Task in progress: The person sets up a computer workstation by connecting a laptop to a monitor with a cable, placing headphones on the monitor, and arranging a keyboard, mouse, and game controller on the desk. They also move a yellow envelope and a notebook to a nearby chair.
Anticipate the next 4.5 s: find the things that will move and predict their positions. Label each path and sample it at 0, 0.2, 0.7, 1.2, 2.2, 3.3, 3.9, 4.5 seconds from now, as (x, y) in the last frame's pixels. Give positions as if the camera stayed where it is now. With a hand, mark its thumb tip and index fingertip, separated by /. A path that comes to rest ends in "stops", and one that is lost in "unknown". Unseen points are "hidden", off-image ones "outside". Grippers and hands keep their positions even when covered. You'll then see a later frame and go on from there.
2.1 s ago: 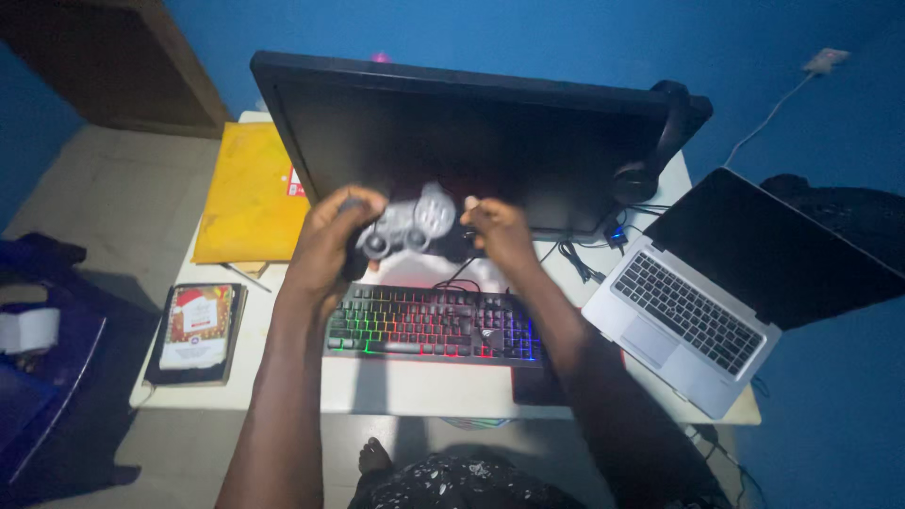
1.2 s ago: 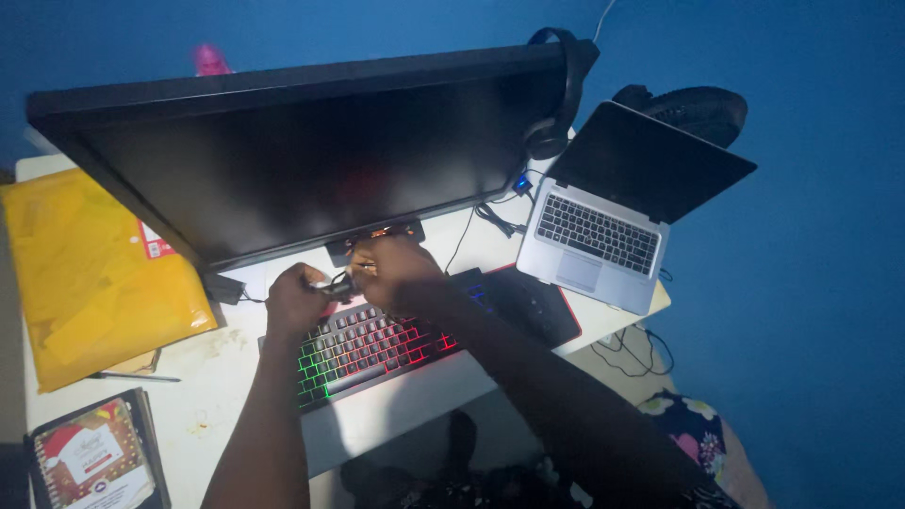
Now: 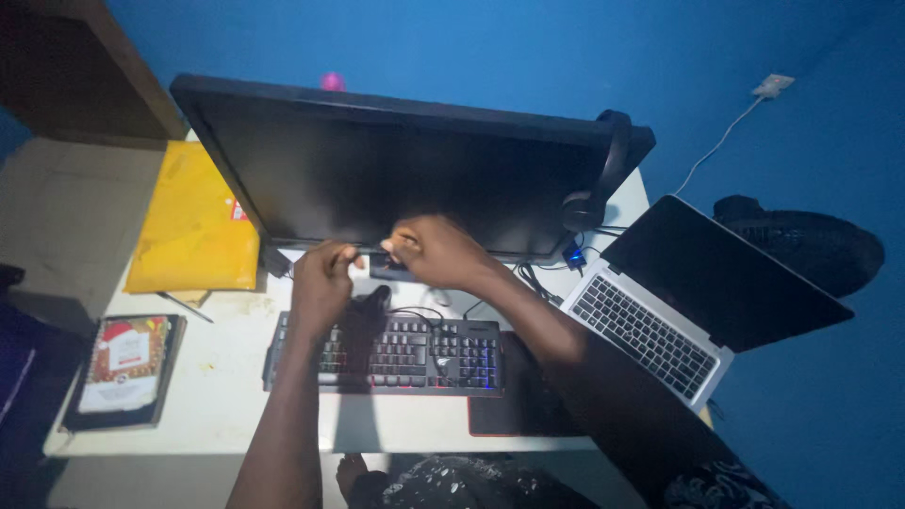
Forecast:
left hand: (354, 252)/(358, 260) (303, 248)/(309, 259) (360, 190)/(370, 198) (277, 176)/(291, 192) (242, 153)/(257, 172) (283, 98)/(297, 133) (451, 101)/(444, 118) (354, 92)/(355, 114)
right hand: (392, 248)/(396, 256) (407, 241)/(418, 256) (374, 190)/(381, 212) (397, 185)/(420, 212) (438, 142)/(465, 176) (489, 167)/(512, 207) (470, 126)/(479, 169) (520, 197)/(530, 237)

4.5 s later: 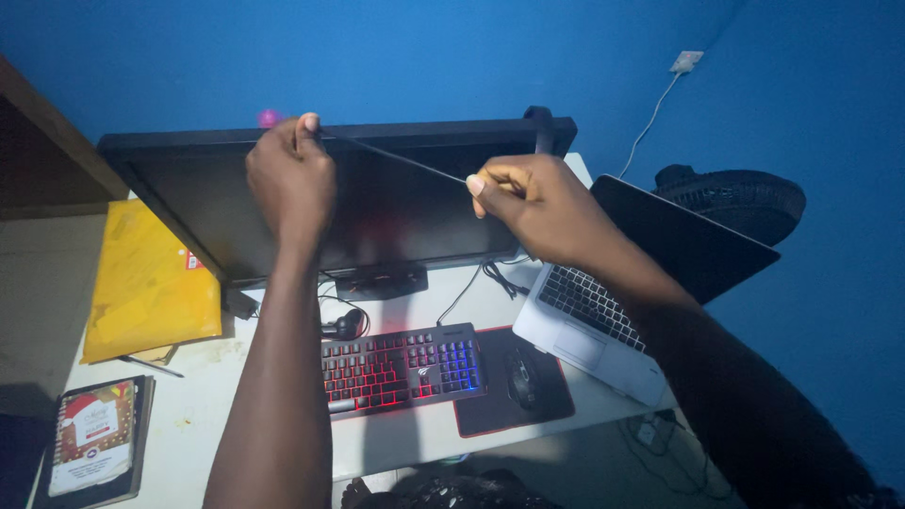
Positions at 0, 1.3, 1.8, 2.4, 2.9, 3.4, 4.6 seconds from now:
black wired game controller: (331, 328) (331, 328) (331, 328) (331, 328) (331, 328) (331, 328) (412, 310)
left hand: (306, 114)/(311, 135) (406, 159)/(406, 162) (336, 219)/(346, 237) (399, 213)/(382, 238) (350, 263)/(351, 267) (397, 275)/(407, 268) (391, 291)/(401, 302)
right hand: (471, 185)/(488, 221) (401, 205)/(391, 195) (493, 151)/(490, 178) (452, 189)/(444, 200) (445, 282)/(448, 264) (346, 340)/(351, 314) (444, 285)/(427, 291)

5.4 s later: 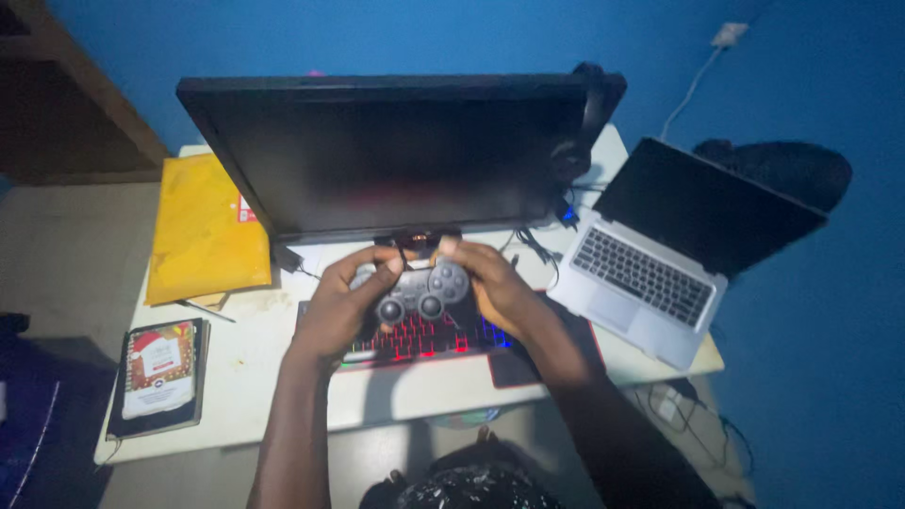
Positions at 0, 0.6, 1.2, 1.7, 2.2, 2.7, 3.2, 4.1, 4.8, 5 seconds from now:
black wired game controller: (412, 288) (396, 268) (391, 237) (418, 236) (434, 255) (437, 254) (424, 228) (427, 255) (374, 195) (353, 209)
left hand: (399, 262)/(410, 262) (373, 271)/(381, 229) (384, 233)/(376, 191) (419, 235)/(416, 192) (432, 253)/(433, 213) (426, 254)/(440, 219) (415, 229)/(424, 194) (421, 257)/(430, 234) (375, 203)/(371, 166) (359, 219)/(348, 185)
right hand: (451, 243)/(435, 258) (415, 299)/(409, 316) (440, 314)/(431, 295) (476, 277)/(449, 264) (456, 220)/(449, 205) (432, 199)/(427, 191) (428, 254)/(432, 274) (452, 201)/(449, 194) (420, 277)/(407, 293) (448, 276)/(446, 289)

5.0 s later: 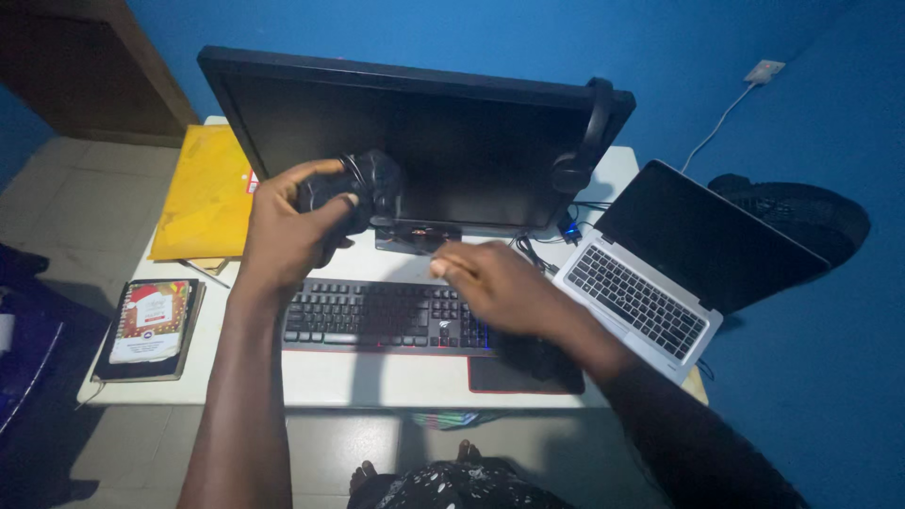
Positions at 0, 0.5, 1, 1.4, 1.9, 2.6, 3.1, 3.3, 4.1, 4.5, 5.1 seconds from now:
black wired game controller: (353, 194) (426, 250) (409, 202) (359, 175) (416, 235) (364, 153) (356, 206) (398, 227) (335, 169) (373, 214) (391, 216)
left hand: (354, 203)/(349, 168) (418, 260)/(434, 228) (385, 209)/(401, 171) (355, 187)/(349, 152) (400, 241)/(410, 210) (353, 163)/(354, 127) (352, 217)/(349, 182) (384, 238)/(393, 203) (334, 183)/(326, 150) (366, 227)/(365, 197) (362, 219)/(382, 185)
right hand: (436, 269)/(433, 283) (456, 185)/(458, 177) (421, 233)/(427, 217) (434, 266)/(424, 270) (443, 179)/(446, 164) (404, 248)/(381, 238) (456, 183)/(451, 174) (433, 133)/(433, 118) (435, 244)/(425, 250) (457, 202)/(461, 187) (416, 213)/(406, 193)

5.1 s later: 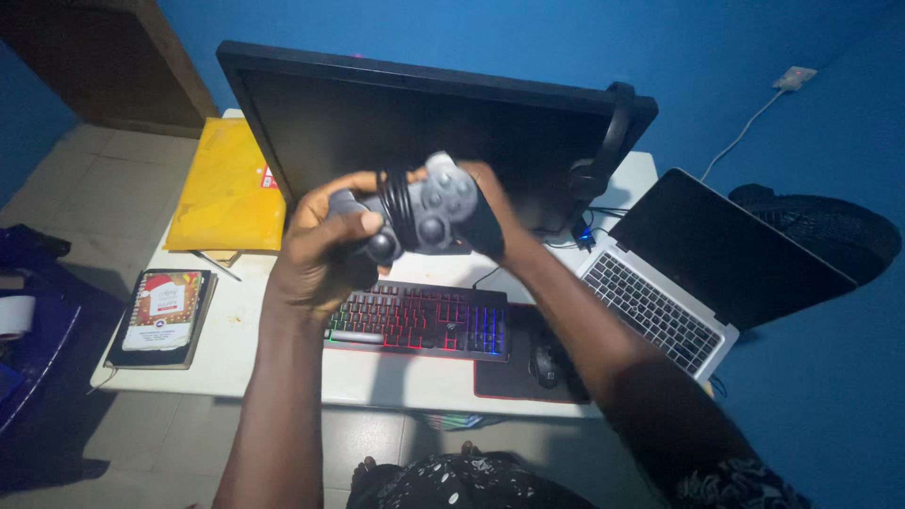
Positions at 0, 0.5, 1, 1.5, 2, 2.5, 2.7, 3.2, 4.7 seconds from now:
black wired game controller: (402, 215) (392, 187) (424, 214) (431, 234) (430, 251) (411, 268) (399, 270) (380, 308) (376, 261)
left hand: (372, 216)/(393, 183) (387, 207)/(378, 176) (404, 211)/(382, 190) (427, 224)/(409, 220) (417, 252)/(412, 228) (392, 261)/(386, 260) (368, 280)/(367, 255) (347, 303)/(348, 285) (359, 233)/(356, 237)
right hand: (426, 212)/(417, 192) (437, 200)/(402, 200) (446, 219)/(426, 220) (457, 237)/(438, 240) (460, 245)/(443, 258) (424, 270)/(415, 272) (404, 276)/(401, 282) (376, 318)/(373, 314) (389, 248)/(391, 252)

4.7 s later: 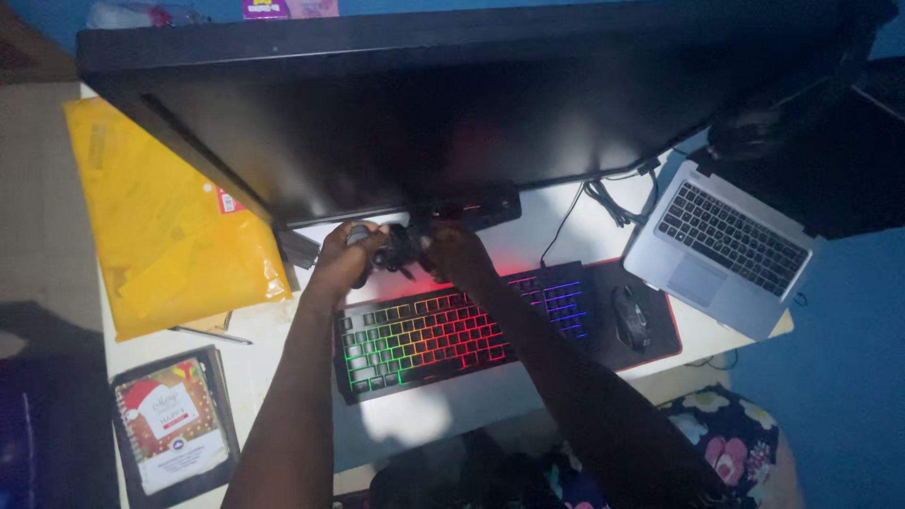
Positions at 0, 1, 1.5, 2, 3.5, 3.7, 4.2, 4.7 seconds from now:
yellow plastic envelope: (172, 219) (172, 219) (172, 219) (172, 219) (172, 219) (134, 206) (90, 221) (52, 230)
left hand: (384, 233)/(378, 236) (377, 267)/(354, 242) (401, 337)/(341, 290) (409, 396)/(343, 357) outside outside outside outside
right hand: (426, 242)/(425, 244) (437, 254)/(439, 245) (486, 299)/(495, 254) (516, 324)/(529, 268) (243, 295)/(272, 268) (232, 285)/(238, 280) (187, 279)/(189, 258) (143, 276)/(160, 255)

